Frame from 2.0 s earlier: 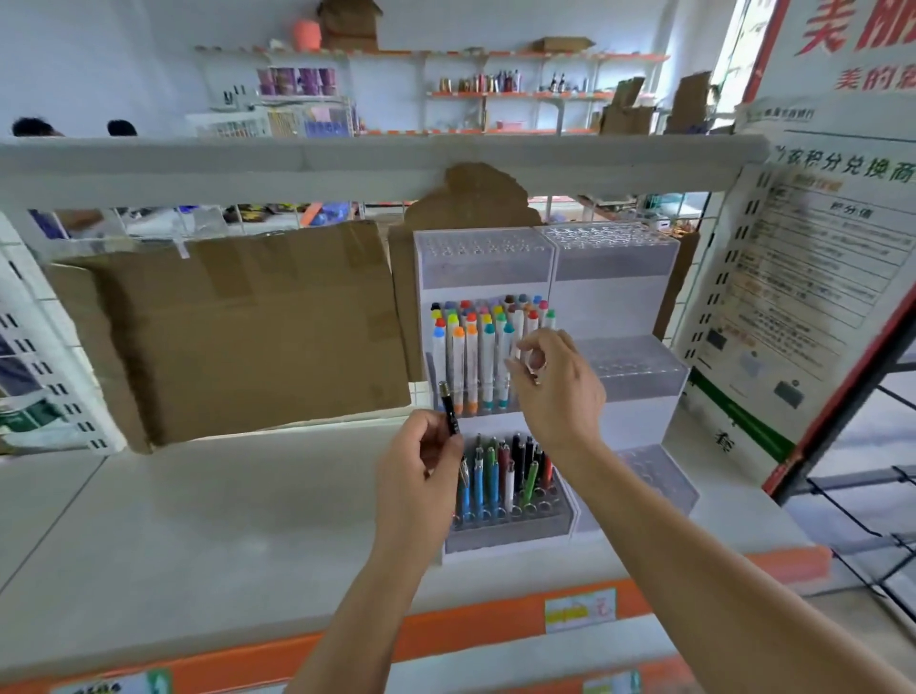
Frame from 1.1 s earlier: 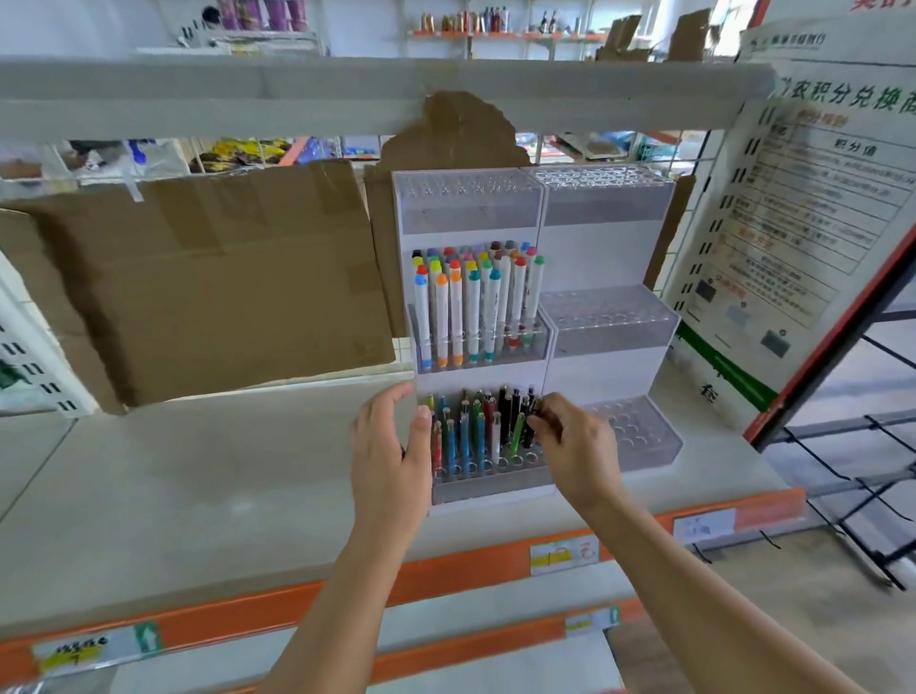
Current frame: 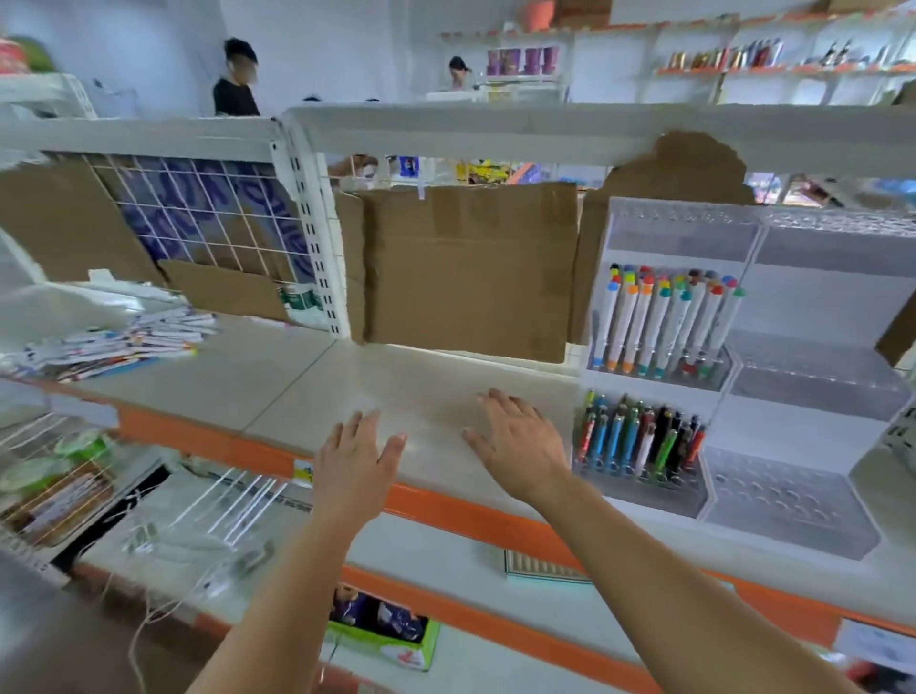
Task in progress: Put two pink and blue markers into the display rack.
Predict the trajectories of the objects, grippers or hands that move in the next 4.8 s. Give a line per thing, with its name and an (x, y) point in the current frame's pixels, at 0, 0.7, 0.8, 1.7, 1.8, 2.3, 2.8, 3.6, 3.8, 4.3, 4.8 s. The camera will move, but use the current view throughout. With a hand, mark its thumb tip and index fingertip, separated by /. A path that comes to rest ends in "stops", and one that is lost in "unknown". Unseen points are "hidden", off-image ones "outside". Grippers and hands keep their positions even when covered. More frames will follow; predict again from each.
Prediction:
white marker with brown cap: hidden hidden hidden hidden hidden hidden hidden (192, 300) (205, 301) (257, 316) (351, 386)
white marker with pink cap: hidden hidden hidden (248, 317) (248, 317) (248, 317) (232, 314) (264, 300) (280, 298) (302, 338) (438, 482)
left hand: (399, 426)/(377, 405) (135, 430)/(123, 413) (128, 426)/(117, 410) (156, 340)/(149, 332) (163, 336)/(158, 330) (157, 334)/(175, 318) (155, 331)/(176, 326) (182, 308)/(189, 306) (197, 313)/(202, 309) (255, 332)/(250, 322) (347, 404)/(340, 397)
right hand: (467, 421)/(479, 386) (196, 400)/(226, 363) (184, 393)/(214, 358) (222, 329)/(245, 310) (232, 330)/(253, 309) (261, 326)/(266, 312) (228, 311)/(234, 308) (267, 293)/(263, 304) (274, 302)/(282, 295) (307, 353)/(294, 345) (436, 505)/(426, 496)

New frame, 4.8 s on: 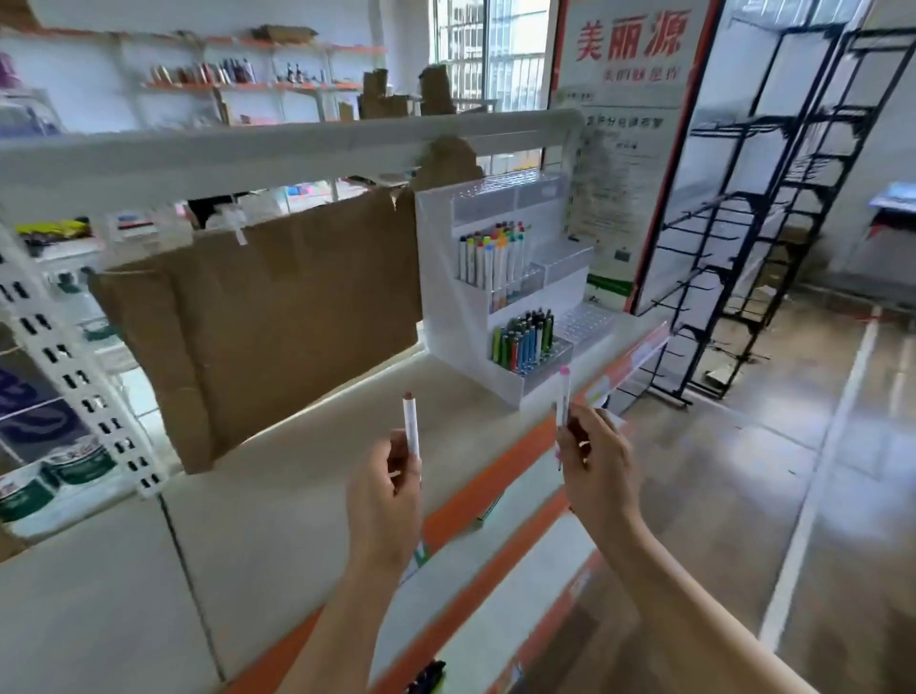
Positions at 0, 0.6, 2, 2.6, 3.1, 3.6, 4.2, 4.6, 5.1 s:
white marker with brown cap: (412, 431) (539, 357) (511, 281) (514, 282) (539, 256) (536, 235) (525, 253) (527, 252) (532, 252)
white marker with pink cap: (563, 409) (634, 344) (530, 234) (518, 265) (526, 256) stops
left hand: (412, 454)/(425, 441) (539, 380)/(549, 373) (519, 295)/(514, 284) (522, 297)/(523, 287) (538, 278)/(538, 265) (524, 286)/(513, 275) (520, 295)/(508, 284) (526, 295)/(515, 284) (529, 302)/(515, 292)
right hand: (563, 429)/(557, 429) (634, 364)/(636, 362) (530, 231)/(536, 237) (518, 255)/(524, 261) (538, 262)/(545, 260) (534, 238)/(537, 238) (527, 249)/(527, 250) (526, 252)/(529, 252) (530, 252)/(537, 252)

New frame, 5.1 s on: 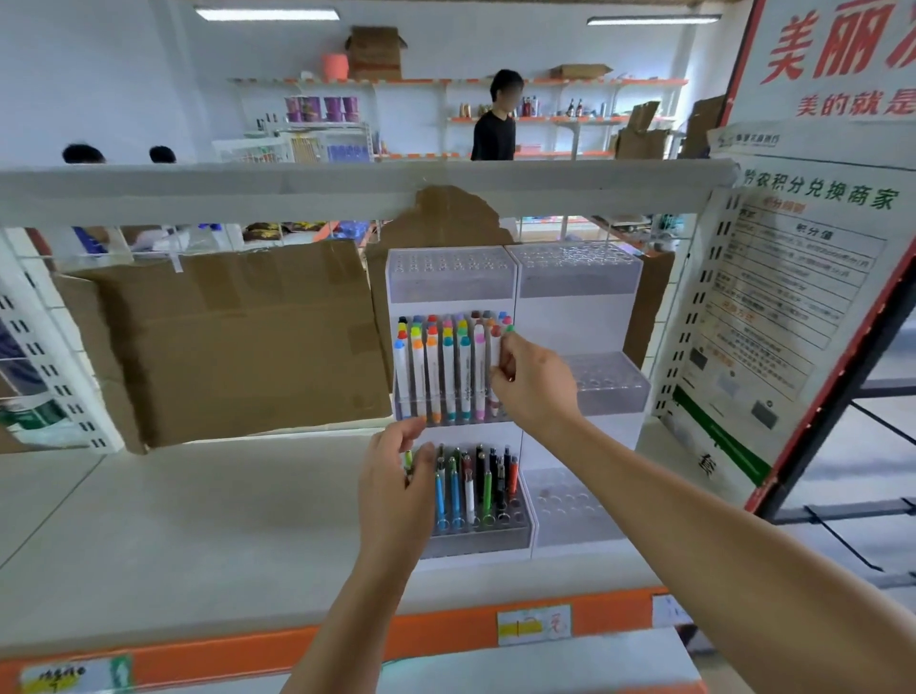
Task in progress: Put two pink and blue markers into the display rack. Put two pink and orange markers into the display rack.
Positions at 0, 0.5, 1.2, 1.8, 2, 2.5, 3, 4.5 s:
left hand: (425, 439)/(424, 415) (409, 424)/(413, 402) (171, 517)/(152, 504) outside outside outside outside outside
right hand: (498, 365)/(503, 368) (493, 375)/(499, 363) (247, 500)/(253, 451) outside outside outside outside outside

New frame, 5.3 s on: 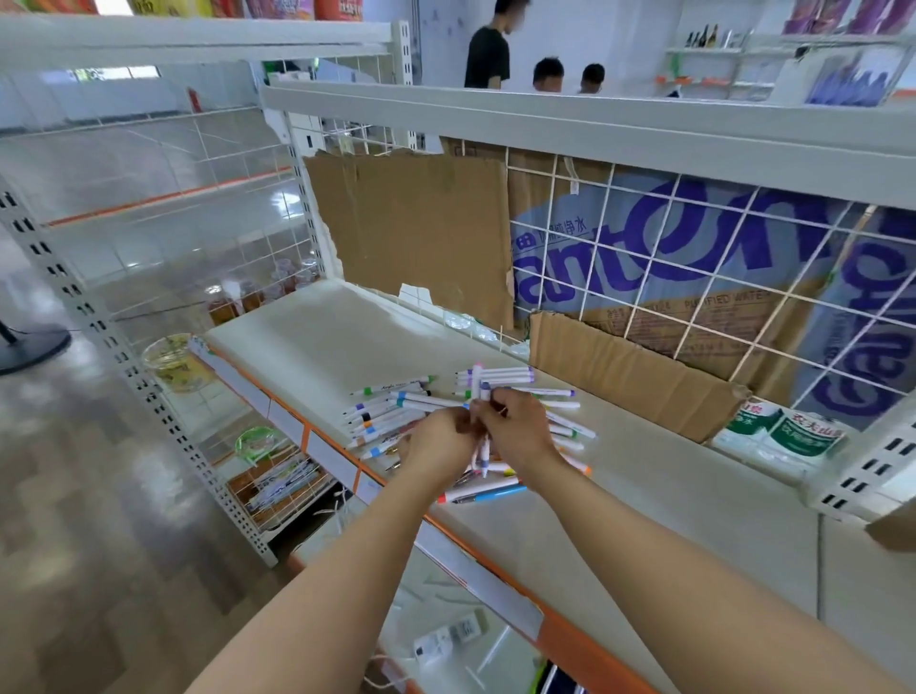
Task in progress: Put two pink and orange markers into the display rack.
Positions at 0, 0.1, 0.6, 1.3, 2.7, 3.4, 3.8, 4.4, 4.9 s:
white marker with pink cap: (475, 395) (477, 388) (503, 395) (644, 459) hidden hidden hidden hidden hidden
white marker with blue cap: (485, 422) (491, 415) (603, 412) outside hidden hidden hidden hidden hidden
left hand: (479, 417)/(475, 449) (483, 414)/(482, 441) (504, 414)/(506, 421) (641, 488)/(657, 483) unknown
right hand: (473, 402)/(481, 426) (481, 397)/(495, 422) (607, 416)/(609, 392) (901, 615)/(901, 610) unknown

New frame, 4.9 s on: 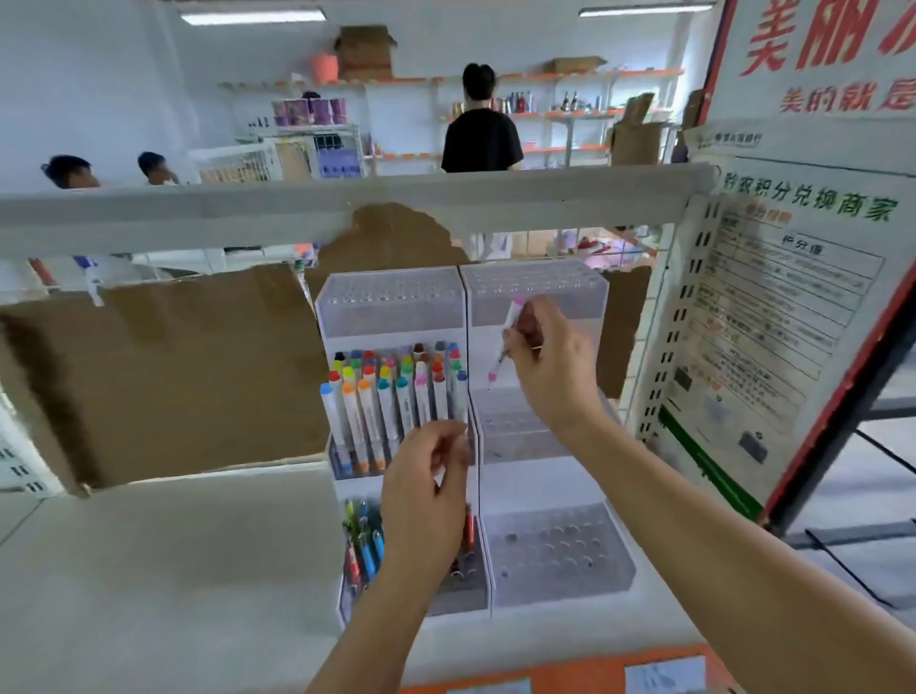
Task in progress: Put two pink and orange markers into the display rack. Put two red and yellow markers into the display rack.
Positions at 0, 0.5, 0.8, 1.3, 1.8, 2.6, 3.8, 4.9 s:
white marker with pink cap: (505, 339) (484, 357) (481, 370) stops
left hand: (462, 437)/(475, 425) (449, 435)/(460, 422) (431, 434)/(443, 422) (430, 446)/(440, 432) (264, 516)/(270, 506) outside outside outside
right hand: (508, 328)/(516, 329) (479, 341)/(485, 339) (479, 361)/(488, 365) (493, 373)/(501, 361) (335, 442)/(337, 404) outside outside outside

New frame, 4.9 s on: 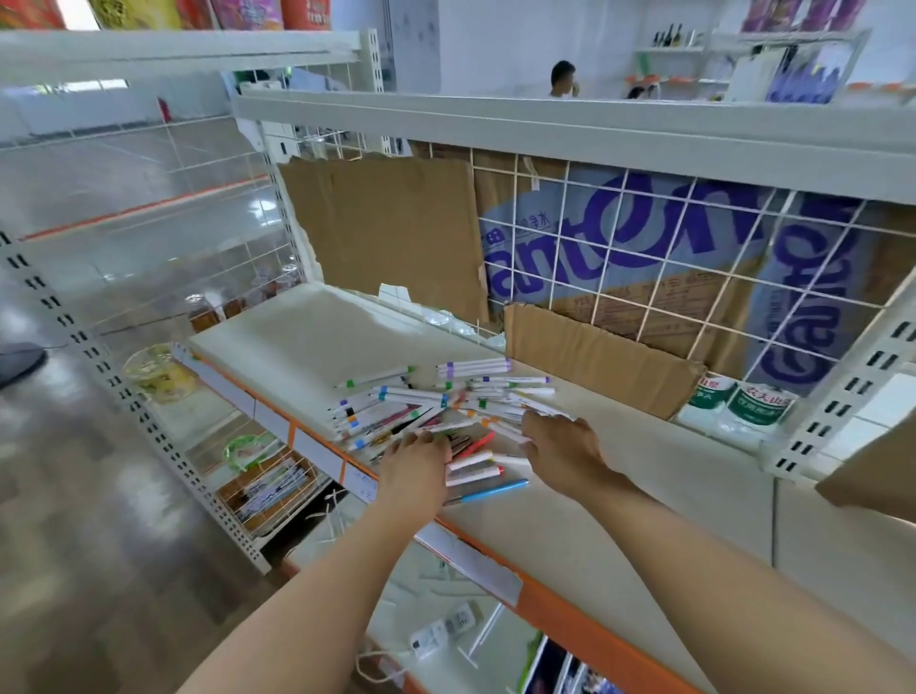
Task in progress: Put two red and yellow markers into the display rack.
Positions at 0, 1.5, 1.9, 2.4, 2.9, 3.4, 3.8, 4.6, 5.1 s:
white marker with orange cap: (508, 431) outside hidden hidden hidden hidden hidden hidden hidden
white marker with pale pink cap: hidden (810, 567) outside hidden hidden hidden hidden hidden hidden
left hand: (438, 456)/(441, 451) (787, 583)/(806, 593) outside unknown
right hand: (525, 432)/(526, 431) outside unknown

